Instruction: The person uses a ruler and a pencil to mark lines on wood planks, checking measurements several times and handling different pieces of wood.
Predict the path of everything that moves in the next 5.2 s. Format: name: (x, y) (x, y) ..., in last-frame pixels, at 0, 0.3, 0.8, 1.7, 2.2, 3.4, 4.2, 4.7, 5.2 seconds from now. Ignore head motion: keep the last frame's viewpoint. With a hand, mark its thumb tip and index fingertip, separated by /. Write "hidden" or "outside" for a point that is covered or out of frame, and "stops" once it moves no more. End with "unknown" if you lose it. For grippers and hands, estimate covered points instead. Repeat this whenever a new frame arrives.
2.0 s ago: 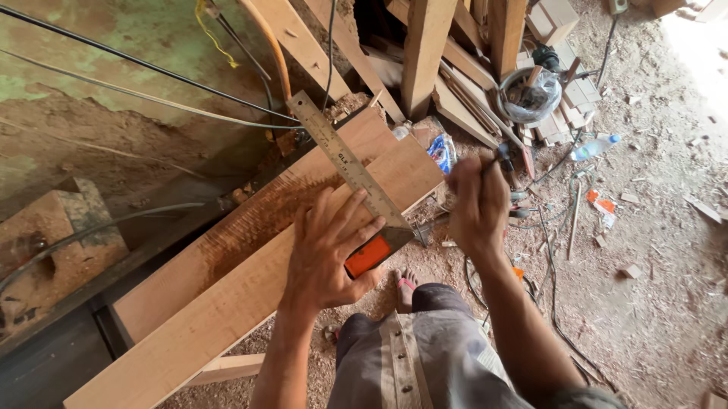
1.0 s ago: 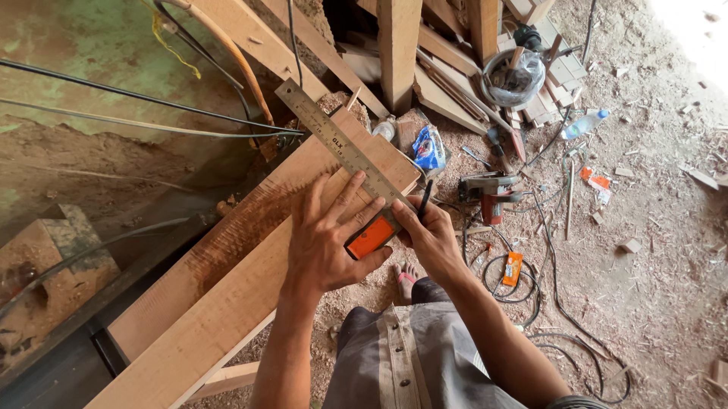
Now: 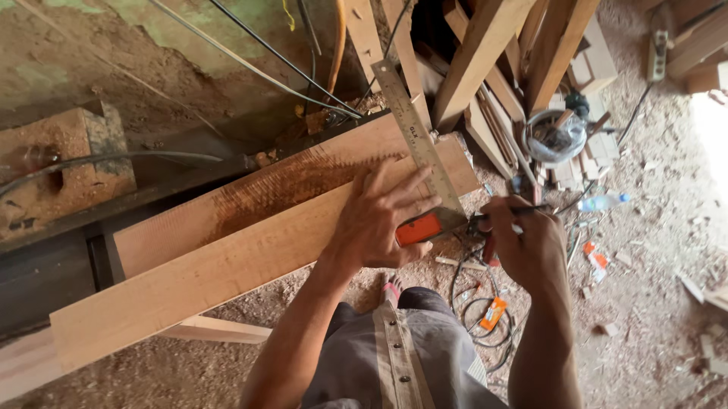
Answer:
steel try square with orange handle: (416, 157) (352, 205) (250, 251) (379, 172) (376, 169) (379, 173) (219, 340) (143, 370) (105, 380)
black pencil: (518, 211) (520, 229) (362, 230) (433, 227) (433, 227) (437, 191) (329, 234) (135, 407) (119, 360)
left hand: (431, 248)/(431, 200) (339, 235)/(347, 225) (232, 303)/(250, 276) (389, 266)/(397, 210) (391, 267)/(392, 225) (380, 273)/(396, 224) outside/(218, 398) (178, 404)/(182, 392) outside/(148, 401)
right hand: (501, 201)/(493, 212) (491, 210)/(483, 203) (343, 229)/(341, 222) (407, 228)/(403, 241) (406, 227)/(405, 242) (410, 178)/(408, 172) (307, 232)/(309, 226) outside (108, 360)/(121, 364)

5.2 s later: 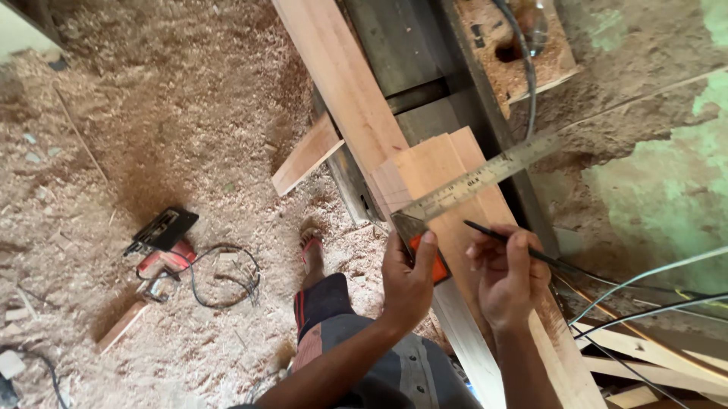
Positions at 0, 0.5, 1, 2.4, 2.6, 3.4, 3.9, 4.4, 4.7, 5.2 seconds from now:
steel try square with orange handle: (464, 193) (462, 185) (469, 182) (464, 179) (464, 180) (459, 191) (484, 216) (516, 221) (493, 201) (475, 169)
black pencil: (518, 245) (518, 247) (507, 228) (517, 187) (517, 188) (498, 154) (526, 291) (608, 333) (556, 332) (509, 251)
light wooden plank with pencil marks: (495, 301) (495, 301) (495, 301) (495, 301) (495, 301) (495, 301) (504, 285) (518, 279) (496, 268) (500, 284)
left hand: (428, 236)/(429, 235) (428, 233)/(428, 233) (437, 233)/(433, 233) (431, 232)/(429, 229) (431, 231)/(430, 230) (440, 230)/(433, 231) (460, 265)/(453, 265) (467, 278)/(458, 276) (455, 253)/(450, 258) (453, 215)/(452, 216)
right hand: (520, 234)/(495, 227) (518, 238)/(497, 231) (510, 219)/(481, 225) (509, 175)/(492, 185) (510, 179)/(492, 188) (483, 143)/(490, 147) (485, 295)/(534, 235) (533, 330)/(593, 302) (517, 312)/(554, 284) (485, 224)/(484, 209)

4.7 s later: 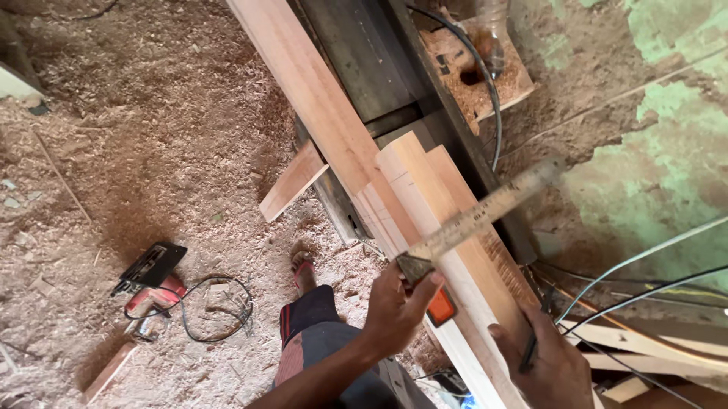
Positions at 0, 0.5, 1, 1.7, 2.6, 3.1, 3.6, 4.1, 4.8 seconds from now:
steel try square with orange handle: (469, 227) (452, 199) (450, 185) (454, 192) (451, 202) (597, 358) outside outside outside
black pencil: (530, 347) (487, 278) (506, 248) (519, 240) (523, 241) outside outside outside outside
light wooden plank with pencil marks: (472, 284) (482, 296) stops
left hand: (436, 279)/(432, 282) (434, 243)/(432, 243) (428, 231)/(425, 235) (433, 238)/(427, 232) (431, 253)/(426, 242) outside outside outside outside
right hand: (495, 329)/(526, 301) (464, 253)/(462, 239) (489, 251)/(484, 243) (525, 233)/(492, 220) (487, 240)/(475, 249) outside outside outside outside

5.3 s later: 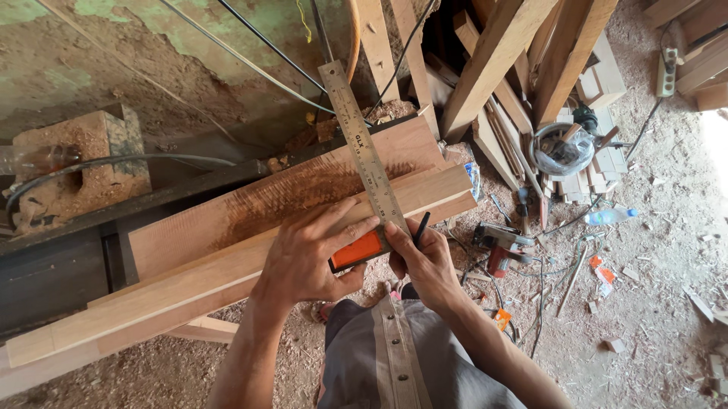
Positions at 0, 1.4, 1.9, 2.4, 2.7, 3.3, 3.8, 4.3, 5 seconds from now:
steel try square with orange handle: (367, 168) (364, 168) (427, 155) (557, 139) (545, 150) (497, 169) (367, 226) (324, 217) (343, 192)
black pencil: (422, 229) (471, 228) (479, 228) (577, 225) (565, 232) (528, 233) (376, 283) (431, 199) (437, 205)
light wooden plank with pencil marks: (250, 261) (250, 261) (281, 263) (246, 257) (245, 272) (208, 269) (208, 269) (231, 242) (261, 244)
left hand: (357, 267)/(375, 224) (356, 265)/(376, 216) (343, 256)/(323, 207) (281, 270)/(262, 227) (277, 269)/(269, 232) (292, 298)/(259, 235) (311, 225)/(320, 215) (298, 189)/(280, 180) (333, 190)/(315, 161)
right hand: (391, 225)/(383, 244) (455, 217)/(436, 227) (463, 215)/(460, 218) (568, 202)/(546, 204) (561, 212)/(540, 208) (511, 213)/(493, 203) (344, 288)/(349, 262) (418, 188)/(425, 187) (422, 194)/(429, 190)

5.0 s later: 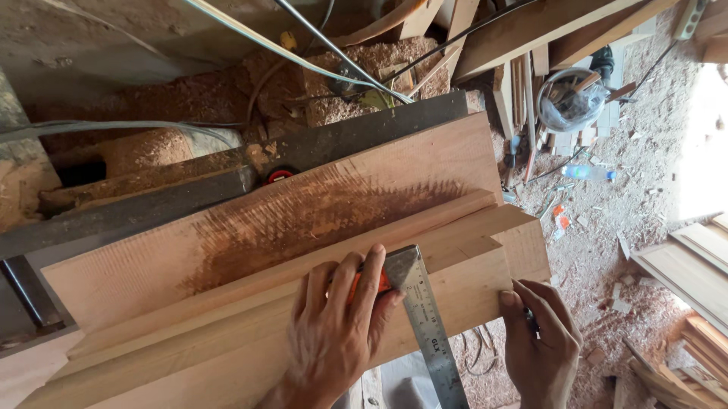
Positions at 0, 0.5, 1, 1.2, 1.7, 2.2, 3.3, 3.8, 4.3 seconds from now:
steel try square with orange handle: (423, 318) (424, 310) (428, 315) (431, 322) (438, 349) (314, 285) outside stops
black pencil: (529, 318) (528, 314) (636, 347) (497, 302) (508, 317) hidden (150, 364) (140, 373) (140, 374)
light wooden plank with pencil marks: (279, 352) (280, 349) (261, 370) stops
left hand: (399, 296)/(375, 246) (401, 295)/(378, 245) (400, 293)/(383, 242) (401, 291)/(384, 242) (403, 299)/(384, 253) (310, 345)/(287, 327) outside outside outside
right hand: (508, 293)/(513, 280) (506, 289)/(510, 279) (609, 322)/(584, 306) (485, 303)/(482, 287) (479, 300)/(472, 287) (478, 406)/(465, 388) (132, 378)/(133, 354) (141, 392)/(117, 357) (141, 391)/(116, 356)

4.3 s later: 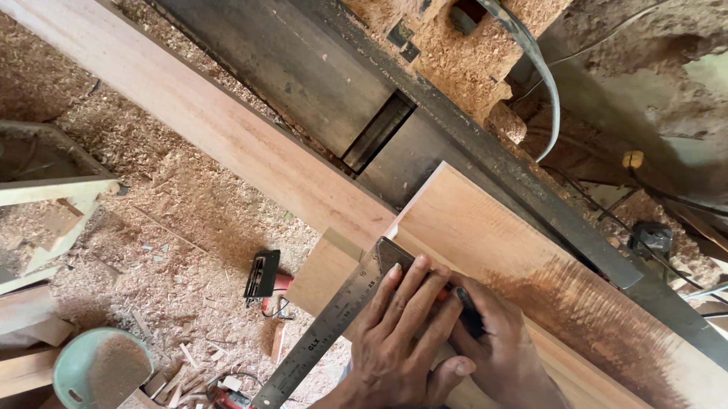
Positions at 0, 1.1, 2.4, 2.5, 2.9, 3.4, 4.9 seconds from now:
steel try square with orange handle: (339, 312) (310, 332) (336, 337) (335, 338) (398, 383) hidden outside
black pencil: (469, 310) (323, 300) outside outside hidden hidden hidden
light wooden plank with pencil marks: (478, 384) (478, 384) (478, 384) (478, 384) (478, 384) (478, 384) (338, 365)
left hand: (475, 361)/(454, 299) (457, 352)/(455, 294) (466, 352)/(465, 311) (469, 347)/(467, 304) outside outside (324, 383)/(337, 366)
right hand: (445, 315)/(453, 272) (302, 306)/(305, 292) (584, 388)/(583, 381) (595, 402)/(593, 391) outside outside outside

